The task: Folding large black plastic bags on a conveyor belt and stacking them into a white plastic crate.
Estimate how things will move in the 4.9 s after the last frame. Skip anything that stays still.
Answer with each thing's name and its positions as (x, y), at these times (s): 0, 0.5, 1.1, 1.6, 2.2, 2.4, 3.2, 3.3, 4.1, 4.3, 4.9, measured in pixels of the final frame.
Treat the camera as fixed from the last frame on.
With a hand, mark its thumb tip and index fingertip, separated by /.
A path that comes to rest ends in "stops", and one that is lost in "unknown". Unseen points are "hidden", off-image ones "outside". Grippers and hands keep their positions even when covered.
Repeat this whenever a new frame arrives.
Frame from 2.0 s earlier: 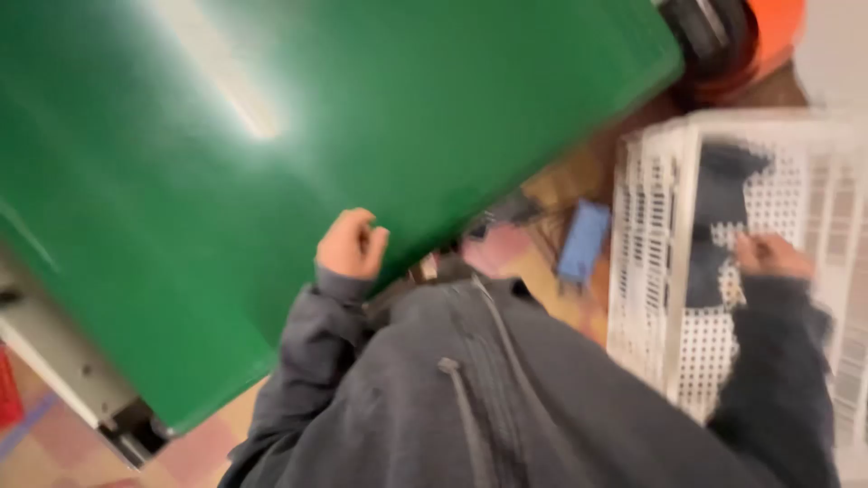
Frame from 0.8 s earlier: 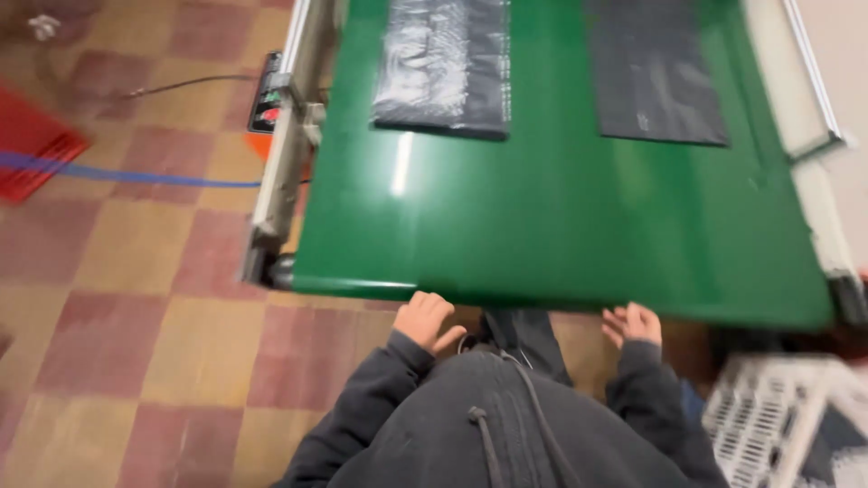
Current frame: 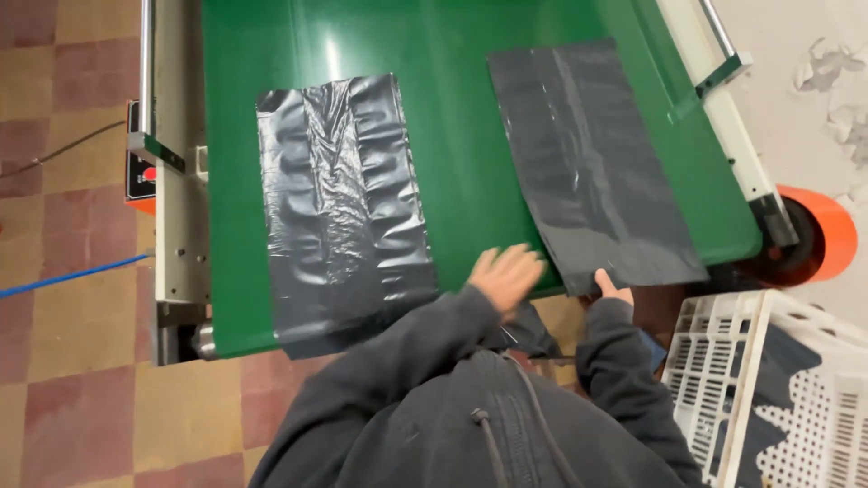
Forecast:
black plastic bag: (591, 169) (612, 128) (565, 158) (550, 148) (553, 184) (557, 198) (574, 226) stops
black plastic bag: (346, 214) (346, 214) (346, 214) (346, 214) (346, 214) (346, 214) (346, 214) (346, 214) (330, 206) (333, 223) (343, 207)
left hand: (512, 301)/(537, 263) (568, 237)/(574, 222) (497, 151)/(485, 143) (479, 164)/(509, 175) (543, 211)/(536, 176) (547, 238)/(537, 194) (550, 219)/(538, 223) (546, 219)/(530, 220) (296, 330)/(291, 343) (293, 319)/(300, 313) (276, 263)/(282, 262)
right hand: (601, 267)/(607, 260) (675, 263)/(690, 246) (608, 136)/(627, 104) (604, 155)/(606, 143) (572, 233)/(576, 201) (538, 228)/(552, 190) (593, 267)/(587, 266) (594, 259)/(590, 253) (436, 306)/(408, 293) (420, 304)/(393, 286) (435, 230)/(432, 218)

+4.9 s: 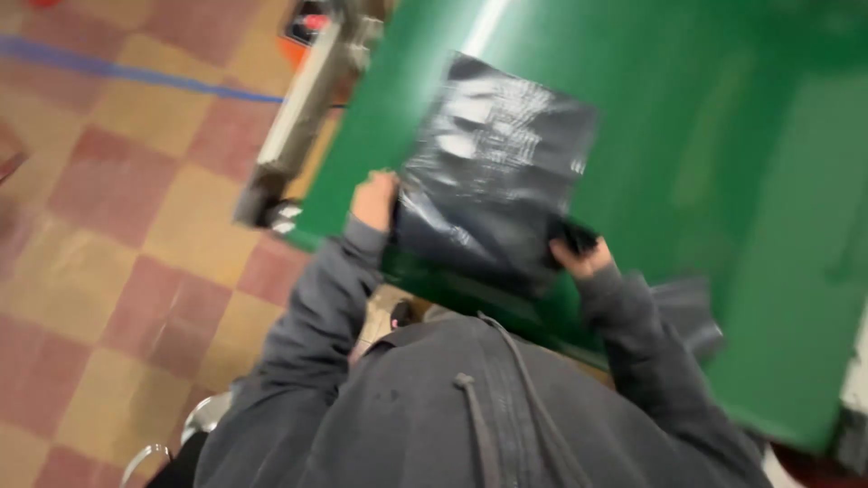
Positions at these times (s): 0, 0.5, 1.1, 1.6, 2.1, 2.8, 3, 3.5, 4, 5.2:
black plastic bag: (491, 176) (508, 167) (486, 175) (490, 191) (513, 224) (518, 230) (628, 276) (683, 327) (700, 371) outside
left hand: (395, 187)/(397, 187) (464, 117)/(451, 88) (405, 107)/(454, 133) (424, 215)/(428, 186) (486, 185)/(477, 222) (517, 207)/(512, 194) (629, 266)/(624, 248) (694, 300)/(705, 269) (712, 363)/(725, 351) (587, 390)/(594, 377)
right hand: (554, 248)/(557, 233) (576, 122)/(599, 95) (549, 173)/(550, 167) (525, 243)/(517, 224) (498, 275)/(496, 260) (525, 260)/(531, 254) (630, 308)/(670, 299) (692, 340)/(723, 336) (723, 378)/(812, 377) outside

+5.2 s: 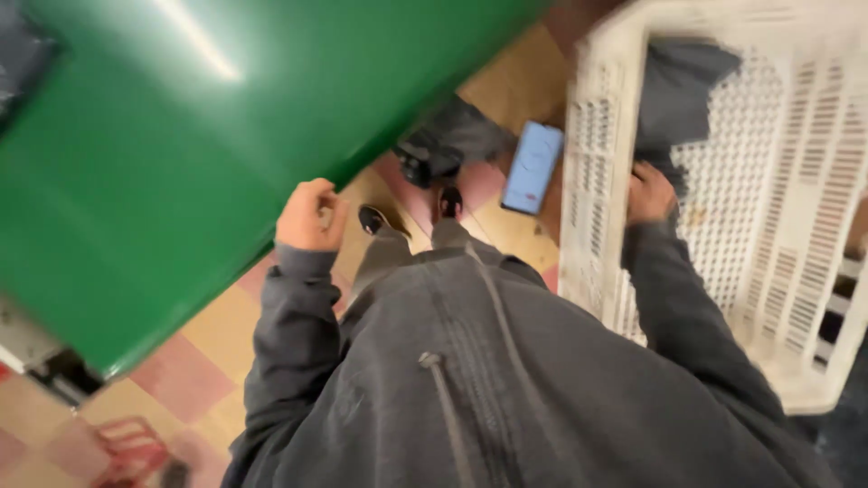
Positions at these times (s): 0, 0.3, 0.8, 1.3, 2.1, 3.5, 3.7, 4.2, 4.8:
black plastic bag: (20, 57) (20, 57) (46, 237) (47, 209) (70, 141) (99, 190) (87, 195) (193, 177) (100, 205)
left hand: (344, 201)/(329, 188) (299, 244)/(263, 225) (171, 329)/(154, 315) outside outside (90, 206)/(18, 187) (104, 268)/(29, 234) (130, 201)/(170, 222) (66, 226)/(26, 228)
right hand: (621, 175)/(628, 165) (629, 113)/(628, 120) (239, 259)/(197, 270) (181, 148)/(164, 136) (51, 46)/(26, 15) (118, 201)/(57, 148) (115, 159)/(57, 105) (246, 207)/(247, 204) (369, 171)/(366, 191)

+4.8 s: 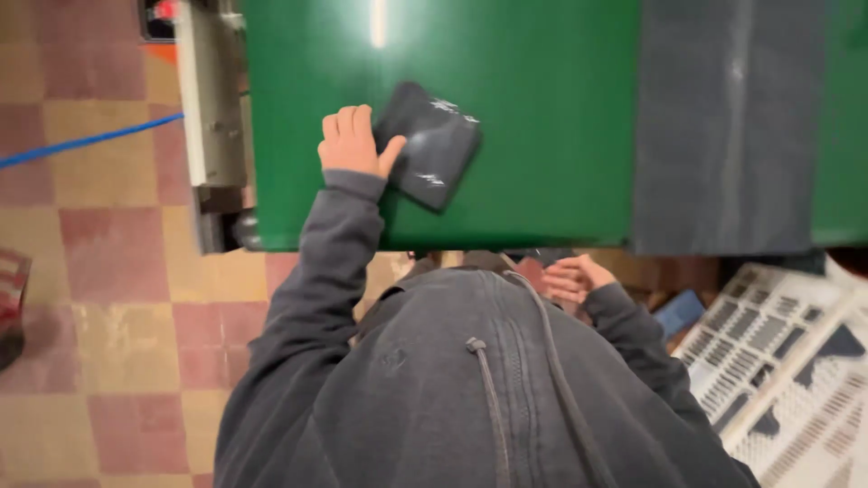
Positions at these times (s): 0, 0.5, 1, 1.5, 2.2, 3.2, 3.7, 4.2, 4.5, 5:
black plastic bag: (429, 145) (401, 152) (401, 152) (401, 152) (401, 152) (401, 152) (401, 152) (429, 115) hidden hidden
black plastic bag: (730, 122) (714, 117) (690, 98) (658, 100) (678, 134) (666, 156) (535, 135) (468, 160) (473, 205) (856, 448)
left hand: (411, 145)/(381, 124) (647, 220)/(669, 209) (641, 45)/(626, 43) (635, 49)/(618, 2) (601, 131)/(589, 89) (662, 132)/(638, 111) (512, 140)/(492, 122) (441, 135)/(410, 113) (458, 198)/(457, 181) (606, 267)/(608, 249)
right hand: (586, 253)/(560, 261) (668, 257)/(677, 243) (787, 80)/(808, 53) (709, 48)/(728, 17) (724, 176)/(721, 167) (686, 183)/(670, 183) (564, 142)/(569, 114) (477, 162)/(499, 123) (489, 194)/(489, 157) outside

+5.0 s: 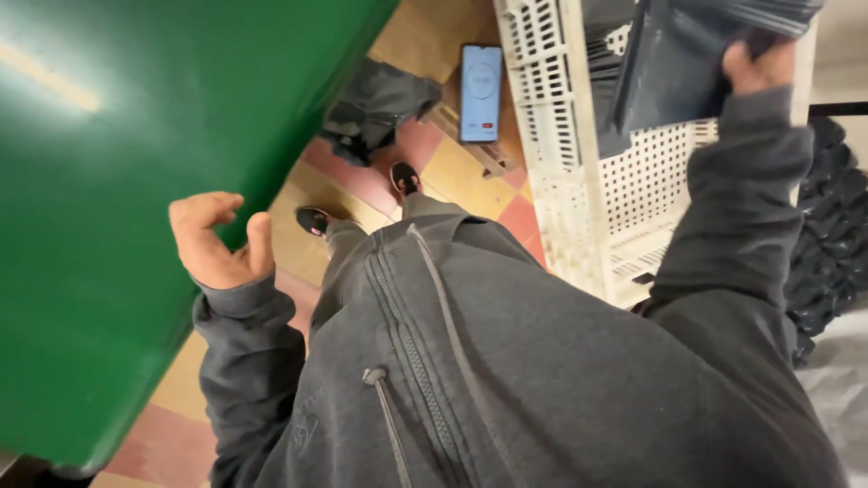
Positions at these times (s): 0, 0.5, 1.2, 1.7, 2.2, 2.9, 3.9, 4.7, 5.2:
black plastic bag: (698, 57) (595, 130) (560, 112) (547, 112) (593, 100) hidden hidden hidden hidden
black plastic bag: hidden hidden hidden (161, 310) (161, 310) (6, 303) outside outside outside
left hand: (266, 207)/(230, 200) (375, 190)/(363, 183) (598, 202)/(602, 198) (655, 253)/(654, 247) (673, 268)/(667, 257) (195, 322)/(225, 315) outside outside outside
right hand: (740, 43)/(769, 6) (606, 116)/(620, 101) (581, 81)/(613, 82) (586, 79)/(590, 73) (554, 116)/(554, 88) (440, 94)/(426, 83) (25, 178)/(45, 188) outside outside

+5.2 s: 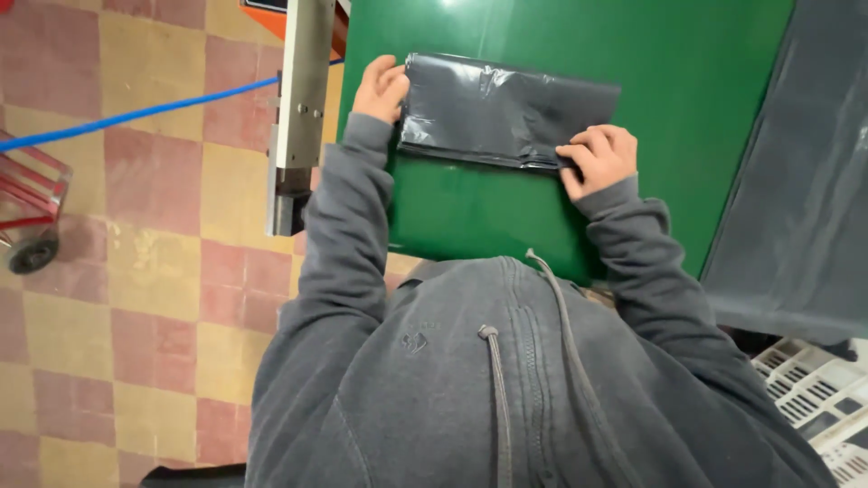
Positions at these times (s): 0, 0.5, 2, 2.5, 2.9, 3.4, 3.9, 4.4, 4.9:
black plastic bag: (505, 115) (492, 123) (516, 158) stops
black plastic bag: (800, 176) (800, 176) (761, 242) (776, 212) (734, 194) (737, 209) (740, 240) (741, 253) (744, 259)
left hand: (400, 78)/(395, 59) (452, 169)/(439, 102) (689, 300)/(750, 313) (782, 237)/(770, 234) (750, 96)/(728, 86) (685, 117)/(718, 147) (678, 235)/(686, 170) (666, 278)/(657, 271) (796, 247)/(769, 214)
right hand: (568, 164)/(566, 151) (521, 137)/(562, 83) (704, 319)/(700, 308) (849, 322)/outside outside outside (781, 292)/(791, 285) (675, 295)/(715, 261) (751, 290)/(728, 290)

